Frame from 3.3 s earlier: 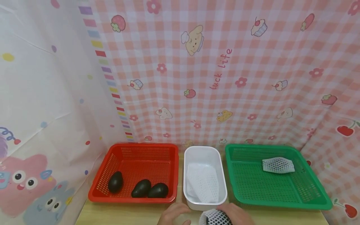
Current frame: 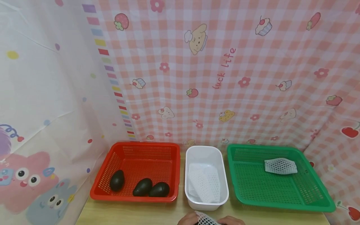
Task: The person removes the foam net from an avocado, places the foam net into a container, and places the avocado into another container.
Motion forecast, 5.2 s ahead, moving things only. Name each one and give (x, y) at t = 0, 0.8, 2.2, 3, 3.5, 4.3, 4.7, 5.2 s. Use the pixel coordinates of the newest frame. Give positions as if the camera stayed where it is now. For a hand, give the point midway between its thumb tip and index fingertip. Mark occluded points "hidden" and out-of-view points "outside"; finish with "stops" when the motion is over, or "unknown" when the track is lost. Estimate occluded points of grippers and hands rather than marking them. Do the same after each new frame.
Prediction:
dark green avocado: (201, 223) (194, 222) (183, 216) (164, 191) (152, 180) (138, 171) (134, 171) (133, 171)
white foam net: (206, 219) (211, 220) hidden (231, 199) (228, 183) (218, 170) (215, 167) (213, 165)
left hand: (200, 219) (197, 217) (183, 212) (164, 189) (154, 178) (141, 168) (136, 168) (136, 169)

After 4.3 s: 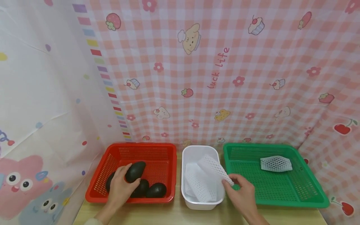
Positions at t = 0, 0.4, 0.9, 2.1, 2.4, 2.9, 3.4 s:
white foam net: (214, 169) (211, 167) (209, 164) (204, 168) stops
left hand: (137, 169) (133, 169) (132, 170) (131, 175) stops
right hand: (222, 176) (218, 175) (214, 173) (237, 165) (246, 162) (257, 158) (263, 155)

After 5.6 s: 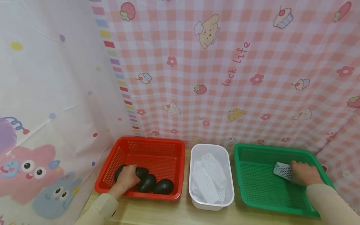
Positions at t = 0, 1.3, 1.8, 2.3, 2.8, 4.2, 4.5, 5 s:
dark green avocado: (289, 173) (293, 164) (291, 170) (283, 180) (264, 196) hidden (217, 223) (214, 223)
white foam net: (284, 171) (290, 162) (287, 168) (279, 179) (262, 196) hidden (215, 222) (213, 223)
left hand: (139, 170) (138, 160) (144, 162) (154, 170) (165, 181) (195, 210) (196, 214) (200, 219)
right hand: (287, 170) (291, 165) (286, 168) (277, 178) (259, 190) unknown

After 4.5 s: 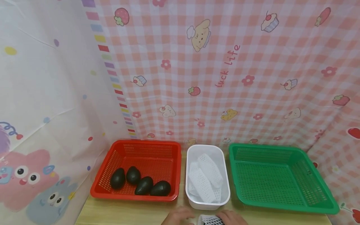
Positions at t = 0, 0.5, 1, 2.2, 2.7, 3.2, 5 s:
dark green avocado: (213, 222) (211, 222) (211, 222) (205, 223) (205, 223) (199, 223) (186, 217)
white foam net: (211, 220) (209, 221) (212, 221) (210, 220) (210, 219) (207, 219) (220, 219)
left hand: (193, 215) (197, 219) (198, 219) (204, 221) unknown

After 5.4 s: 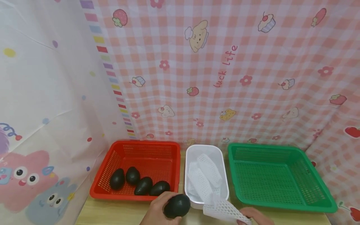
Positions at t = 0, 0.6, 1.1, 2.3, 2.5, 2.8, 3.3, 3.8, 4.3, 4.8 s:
dark green avocado: (177, 206) (165, 185) (162, 174) (164, 167) (164, 167) (164, 168) (164, 171) (162, 172) stops
white foam net: (224, 210) (223, 194) (215, 183) (208, 176) (207, 177) stops
left hand: (181, 202) (168, 180) (165, 170) (165, 164) (165, 165) (165, 166) (165, 169) (162, 167) (153, 156) (154, 171)
right hand: (233, 210) (229, 198) (222, 191) (212, 184) (212, 184) (215, 183) (224, 184) (231, 185) (246, 184) (255, 187)

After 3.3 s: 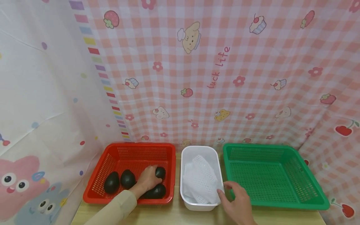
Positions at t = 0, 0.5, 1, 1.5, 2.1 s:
left hand: (160, 171) (157, 169) (148, 158) (149, 173) unknown
right hand: (219, 185) (226, 185) (241, 184) (250, 187) unknown

